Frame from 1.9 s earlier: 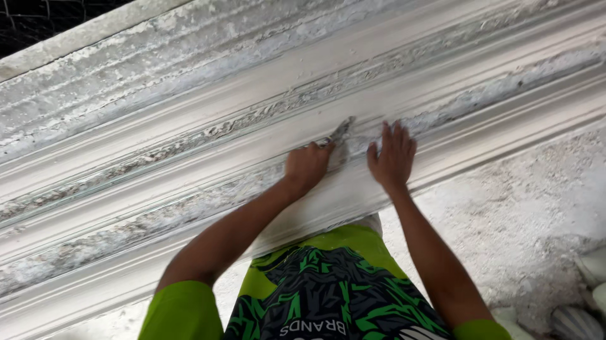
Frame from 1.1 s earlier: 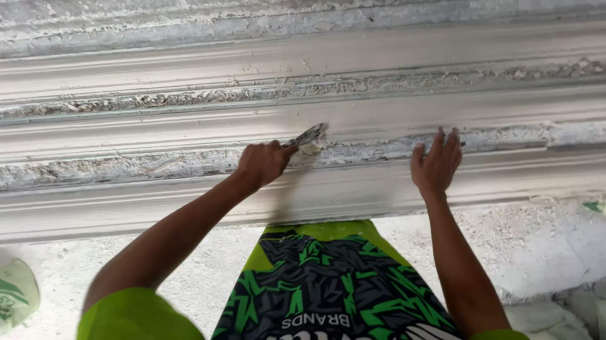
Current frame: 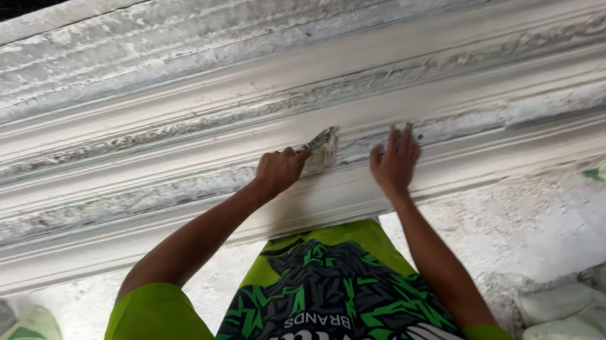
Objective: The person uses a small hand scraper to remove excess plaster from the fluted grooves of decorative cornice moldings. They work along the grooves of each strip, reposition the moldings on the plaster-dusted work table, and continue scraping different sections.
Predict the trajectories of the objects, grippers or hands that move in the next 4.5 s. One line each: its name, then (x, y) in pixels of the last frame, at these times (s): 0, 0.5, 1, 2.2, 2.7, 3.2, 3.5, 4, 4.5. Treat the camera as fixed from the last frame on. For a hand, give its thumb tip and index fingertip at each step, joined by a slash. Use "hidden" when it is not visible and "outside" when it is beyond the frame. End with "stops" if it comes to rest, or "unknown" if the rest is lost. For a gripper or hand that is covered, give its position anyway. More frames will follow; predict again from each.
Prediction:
small metal hand scraper: (315, 143) (325, 144) (340, 141) (396, 126) (389, 129) (401, 131) (397, 131) (445, 119) (440, 118)
left hand: (299, 160)/(306, 151) (312, 162)/(318, 152) (336, 156)/(340, 147) (374, 146)/(381, 134) (384, 148)/(391, 137) (390, 154)/(393, 145) (397, 149)/(400, 141) (426, 136)/(428, 129) (438, 130)/(432, 130)
right hand: (377, 146)/(394, 127) (460, 125)/(479, 104) (461, 125)/(482, 104) (490, 120)/(503, 97) (487, 120)/(501, 98) (486, 123)/(501, 102) (485, 122)/(500, 101) (472, 126)/(496, 102) (573, 112)/(603, 87)

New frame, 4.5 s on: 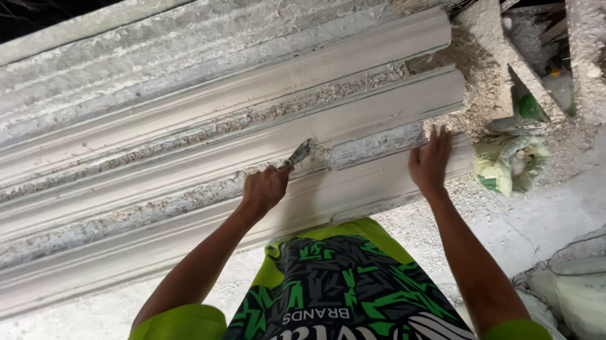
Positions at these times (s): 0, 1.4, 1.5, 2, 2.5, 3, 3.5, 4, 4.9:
small metal hand scraper: (295, 157) (311, 149) (312, 149) (318, 150) (329, 147) (326, 149) (339, 145) (346, 142) (349, 140)
left hand: (291, 169)/(293, 168) (301, 165)/(306, 159) (298, 165)/(305, 158) (305, 165)/(313, 158) (310, 167)/(320, 158) (315, 165)/(324, 156) (324, 163)/(332, 153) (328, 162)/(334, 153) (344, 156)/(352, 145)
right hand: (415, 145)/(434, 122) (443, 128)/(454, 110) (443, 129)/(455, 112) (440, 132)/(455, 114) (439, 134)/(452, 116) stops

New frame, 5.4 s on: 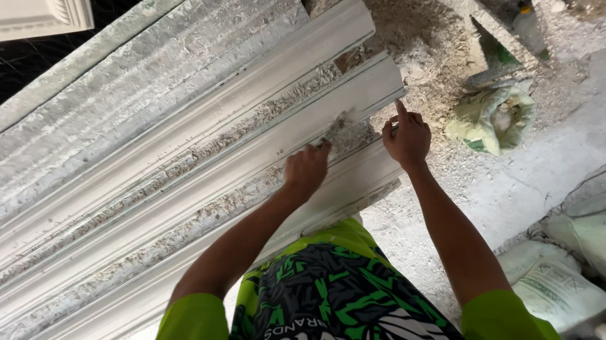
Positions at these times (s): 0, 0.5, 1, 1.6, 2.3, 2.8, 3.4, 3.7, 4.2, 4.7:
small metal hand scraper: (329, 134) (341, 127) (342, 126) (388, 104) (205, 223) outside outside outside outside outside
left hand: (316, 159)/(323, 146) (325, 155)/(332, 141) (340, 148)/(345, 135) (392, 117)/(387, 119) (218, 241)/(216, 230) outside outside outside outside outside
right hand: (390, 122)/(397, 98) (393, 119)/(398, 97) (393, 120)/(398, 98) (392, 118)/(395, 97) (331, 119)/(345, 125) (165, 282)/(168, 274) outside outside outside outside

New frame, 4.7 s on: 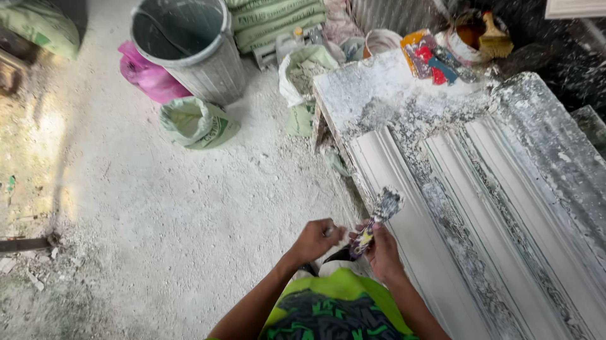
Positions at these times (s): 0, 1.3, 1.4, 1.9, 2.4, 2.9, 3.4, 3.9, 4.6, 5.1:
small metal hand scraper: (375, 221) (391, 192) (390, 190) (395, 189) (417, 219) (406, 197) (406, 188) (377, 146) (333, 141) (284, 153)
left hand: (342, 230)/(330, 240) (360, 162)/(366, 153) (363, 161)/(369, 147) (375, 190)/(387, 170) (399, 212)/(402, 204) (390, 191)/(392, 185) (384, 181)/(388, 174) (376, 153)/(378, 156) (339, 137)/(330, 152) (291, 159)/(289, 137)
right hand: (378, 226)/(364, 224) (396, 206)/(395, 201) (393, 204)/(393, 198) (397, 202)/(402, 194) (416, 225)/(420, 217) (405, 200)/(409, 192) (402, 189)/(405, 182) (374, 170)/(389, 148) (394, 206)/(412, 195) (391, 206)/(405, 196)

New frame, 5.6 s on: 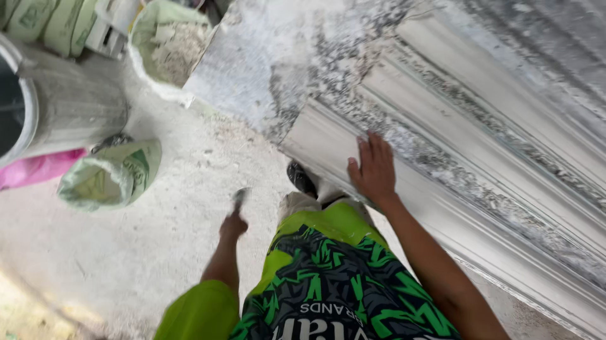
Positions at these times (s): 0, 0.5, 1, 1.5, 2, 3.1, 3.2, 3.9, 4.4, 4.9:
small metal hand scraper: (238, 203) (239, 159) (348, 142) (320, 122) (352, 143) (427, 193) (453, 208) (510, 244) (569, 288) outside
left hand: (244, 217)/(239, 189) (247, 165)/(238, 149) (326, 137)/(340, 132) (293, 105)/(314, 113) (335, 128)/(350, 134) (414, 179)/(425, 184) (441, 195)/(449, 198) (498, 232)/(507, 233) (557, 278)/(560, 276) (600, 305)/outside
right hand: (352, 160)/(361, 139) (400, 208)/(404, 197) (442, 230)/(477, 239) (431, 232)/(475, 247) (430, 234)/(472, 250) (422, 227)/(459, 242) (419, 227)/(455, 240) (511, 274)/(546, 291) (530, 305)/(557, 311) (554, 314)/(576, 317)

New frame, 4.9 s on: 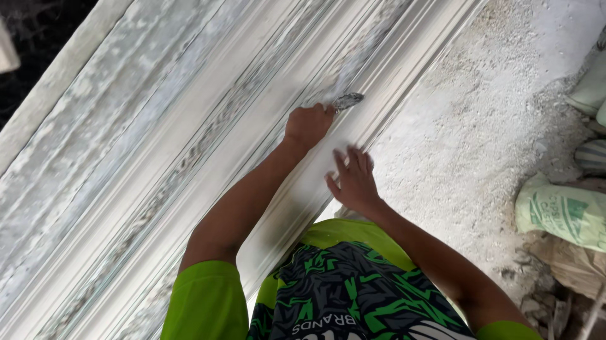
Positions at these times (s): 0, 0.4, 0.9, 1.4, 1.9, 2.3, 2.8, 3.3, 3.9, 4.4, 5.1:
small metal hand scraper: (340, 104) (377, 46) (410, 7) outside outside outside outside outside (413, 149) (393, 247) (274, 330)
left hand: (326, 119)/(329, 107) (361, 62)/(365, 49) (394, 23)/(396, 13) (412, 3)/outside outside outside outside outside (433, 147)/(424, 153) (409, 237)/(399, 240) (289, 319)/(281, 317)
right hand: (327, 176)/(336, 149) (398, 93)/(406, 66) (420, 68)/(416, 55) outside outside outside outside outside (389, 81)/(382, 78) (349, 190)/(343, 188) (252, 304)/(250, 295)

